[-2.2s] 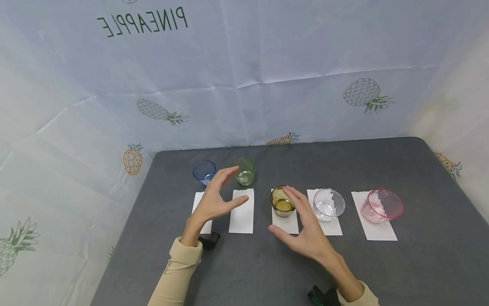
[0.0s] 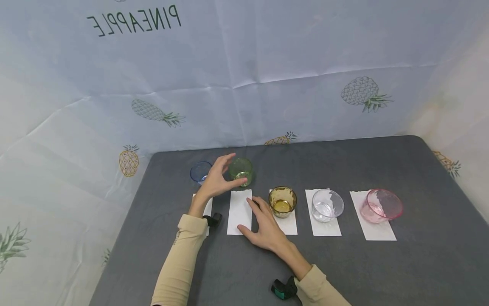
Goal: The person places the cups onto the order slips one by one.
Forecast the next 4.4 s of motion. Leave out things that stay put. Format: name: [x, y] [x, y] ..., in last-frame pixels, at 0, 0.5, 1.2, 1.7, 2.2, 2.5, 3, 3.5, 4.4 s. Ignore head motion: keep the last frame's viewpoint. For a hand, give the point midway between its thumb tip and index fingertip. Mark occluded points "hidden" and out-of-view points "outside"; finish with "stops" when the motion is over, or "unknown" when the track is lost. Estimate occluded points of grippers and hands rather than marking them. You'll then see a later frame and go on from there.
green glass cup: [241, 172] [241, 172] [241, 172] [241, 172] [241, 174] [239, 178] [236, 185] [231, 189] [233, 197]
left hand: [240, 167] [243, 169] [243, 168] [243, 168] [244, 172] [242, 178] [238, 184] [234, 188] [236, 197]

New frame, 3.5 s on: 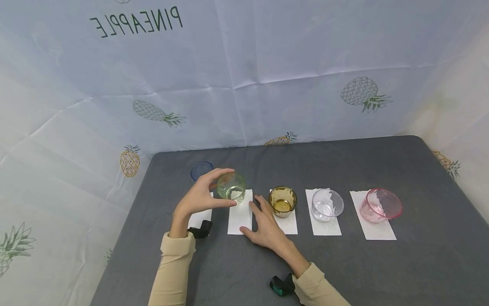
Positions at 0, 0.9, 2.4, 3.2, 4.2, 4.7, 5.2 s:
green glass cup: [231, 188] [234, 196] [236, 200] stops
left hand: [234, 188] [236, 197] [239, 201] stops

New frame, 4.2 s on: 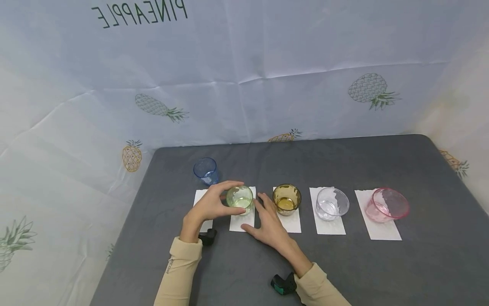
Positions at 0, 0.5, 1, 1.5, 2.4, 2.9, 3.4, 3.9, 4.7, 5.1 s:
left hand: [243, 199] [243, 199] [242, 199] [239, 195] [203, 180] [198, 173] [202, 168] stops

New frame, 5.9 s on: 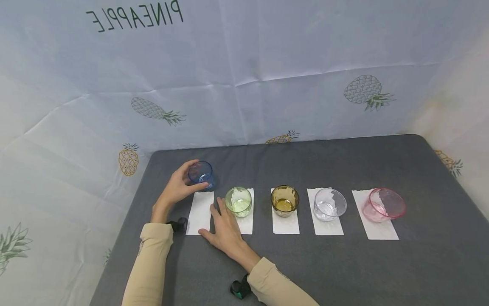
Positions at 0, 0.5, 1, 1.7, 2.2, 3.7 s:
blue glass cup: [202, 174] [200, 177] [196, 183] [193, 191] [192, 199] [194, 203]
left hand: [201, 173] [198, 175] [195, 182] [190, 190] [190, 198] [193, 203]

